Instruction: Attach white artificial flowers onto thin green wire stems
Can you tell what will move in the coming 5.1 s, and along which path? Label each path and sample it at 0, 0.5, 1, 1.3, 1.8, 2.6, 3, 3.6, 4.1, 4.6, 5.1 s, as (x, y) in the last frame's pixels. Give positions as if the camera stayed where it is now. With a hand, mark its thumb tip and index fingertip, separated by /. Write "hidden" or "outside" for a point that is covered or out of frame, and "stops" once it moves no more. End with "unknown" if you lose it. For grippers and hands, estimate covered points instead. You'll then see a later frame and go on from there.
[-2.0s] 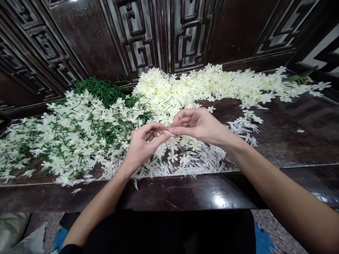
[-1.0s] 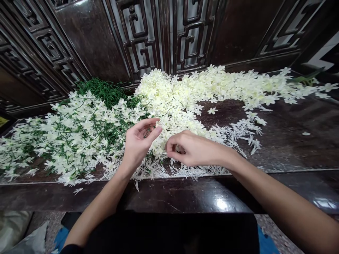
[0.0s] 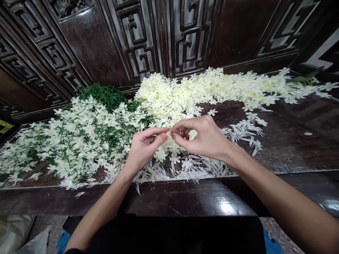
thin green wire stem: (160, 133) (160, 135) (159, 132) (159, 132) (157, 136) (162, 132) (164, 137) (166, 138) (166, 134) (165, 137) (166, 140)
white artificial flower: (169, 133) (169, 133) (167, 132) (167, 130) (166, 139) hidden hidden hidden hidden hidden hidden
white artificial flower: hidden hidden hidden hidden hidden (175, 125) (172, 130) (169, 133) (170, 132) (170, 135) (170, 139)
left hand: (169, 136)/(172, 131) (170, 137)/(170, 132) (166, 135)/(167, 128) (167, 134)/(167, 126) (155, 126)/(155, 121) (162, 133)/(165, 128) (161, 132)/(165, 130) (166, 136)/(170, 136) (165, 137)/(171, 131) (165, 138)/(172, 140) (164, 140)/(174, 141)
right hand: (175, 136)/(169, 138) (173, 136)/(165, 140) (170, 144)/(165, 129) (169, 137)/(170, 136) (167, 143)/(167, 143) (171, 127)/(173, 126) (172, 132)/(171, 134) (173, 136)/(169, 139) (171, 133)/(171, 136) (175, 136)/(169, 139) (174, 139)/(167, 142)

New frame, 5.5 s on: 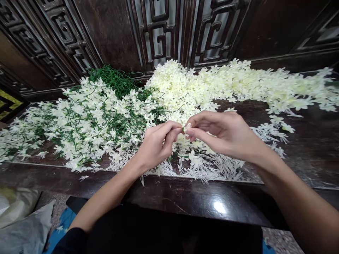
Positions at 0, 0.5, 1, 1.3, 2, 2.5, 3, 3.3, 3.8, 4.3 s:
thin green wire stem: (181, 131) (181, 132) (142, 104) (89, 82) hidden hidden hidden hidden hidden hidden
white artificial flower: hidden hidden (164, 111) (97, 81) hidden hidden hidden hidden hidden hidden
white artificial flower: (187, 129) (186, 130) (135, 93) (81, 78) hidden hidden hidden hidden hidden hidden
thin green wire stem: hidden hidden hidden hidden (186, 109) (196, 106) (178, 117) (168, 116) (173, 118) (181, 136)
left hand: (179, 130)/(185, 135) (177, 133)/(185, 137) (138, 104)/(145, 103) (112, 101)/(99, 94) (143, 106)/(124, 73) (157, 114)/(157, 94) (182, 128)/(179, 118) (166, 117)/(159, 115) (174, 122)/(179, 115) (188, 143)/(193, 137)
right hand: (189, 135)/(186, 134) (189, 134)/(184, 138) (219, 99)/(214, 94) (206, 110)/(202, 109) (182, 121)/(181, 122) (207, 101)/(205, 96) (179, 127)/(172, 120) (181, 133)/(179, 125) (185, 144)/(183, 138) (187, 147)/(186, 142)

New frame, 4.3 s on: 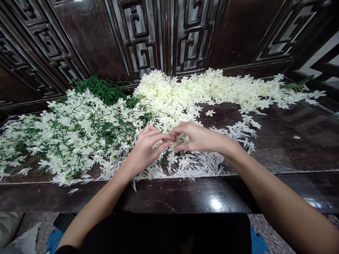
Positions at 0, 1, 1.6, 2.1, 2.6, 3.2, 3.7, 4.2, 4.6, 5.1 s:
thin green wire stem: (166, 140) (160, 136) (153, 126) (159, 130) (157, 132) (158, 131) (157, 130) (158, 129) (164, 134) (165, 134)
white artificial flower: hidden hidden (170, 137) (168, 123) (165, 129) (164, 133) (165, 132) (165, 131) hidden hidden
left hand: (173, 146)/(177, 140) (166, 136)/(167, 134) (160, 127)/(157, 122) (166, 134)/(164, 130) (166, 135)/(164, 130) (167, 135)/(164, 129) (166, 134)/(163, 130) (166, 134)/(165, 130) (160, 128)/(168, 132) (166, 132)/(171, 137)
right hand: (173, 150)/(172, 145) (173, 154)/(175, 154) (175, 146)/(171, 145) (175, 128)/(173, 119) (171, 132)/(166, 133) (170, 135)/(164, 141) (170, 135)/(166, 140) (164, 135)/(162, 133) (173, 124)/(171, 126) (170, 130)/(168, 132)

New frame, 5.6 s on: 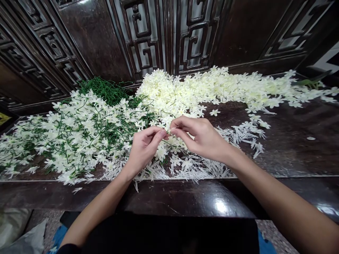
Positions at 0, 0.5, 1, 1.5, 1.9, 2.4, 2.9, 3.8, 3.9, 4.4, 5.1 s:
thin green wire stem: hidden hidden hidden hidden hidden (157, 143) (166, 134) (165, 135) (164, 135) (157, 130) (155, 130)
left hand: (167, 132)/(173, 135) (167, 133)/(175, 138) (168, 136)/(174, 141) (168, 135)/(174, 140) (163, 129)/(162, 120) (154, 126)/(150, 118) (169, 137)/(167, 127) (176, 142)/(172, 132) (174, 141)/(172, 133) (163, 129)/(162, 123) (160, 126)/(161, 126)
right hand: (171, 133)/(169, 134) (173, 135)/(168, 137) (173, 137)/(166, 140) (173, 135)/(167, 138) (177, 123)/(174, 122) (166, 151)/(165, 147) (174, 136)/(172, 133) (174, 140)/(172, 134) (173, 141)/(172, 135) (172, 161)/(179, 160) (176, 146)/(178, 149)

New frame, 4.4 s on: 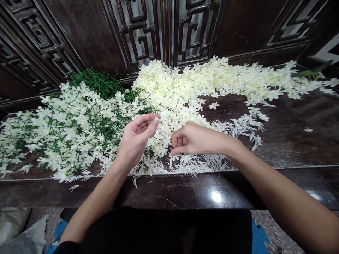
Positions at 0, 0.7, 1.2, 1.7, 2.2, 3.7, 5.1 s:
thin green wire stem: (155, 124) (153, 124) (160, 124) (159, 126) (158, 127) (161, 127) (164, 128)
white artificial flower: hidden (173, 135) (168, 124) (168, 123) (167, 127) (170, 126) hidden
left hand: (160, 123)/(160, 117) (158, 120)/(159, 120) (166, 127)/(164, 123) (166, 129)/(167, 123) (165, 130)/(167, 124) (168, 130)/(165, 125) (166, 127)/(168, 127)
right hand: (171, 156)/(178, 155) (175, 140)/(177, 143) (168, 132)/(168, 129) (169, 130)/(172, 123) (171, 131)/(173, 127) (170, 130)/(167, 130) (170, 128)/(172, 126)

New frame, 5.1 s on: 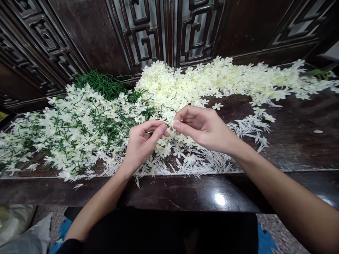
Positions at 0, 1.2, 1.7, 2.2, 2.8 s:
left hand: (169, 127)/(171, 127) (168, 128)/(173, 135) (168, 130)/(175, 130) (168, 131)/(175, 133) (164, 125)/(170, 126)
right hand: (173, 128)/(175, 127) (174, 128)/(171, 128) (174, 130)/(170, 132) (172, 132)/(166, 134) (174, 126)/(169, 118)

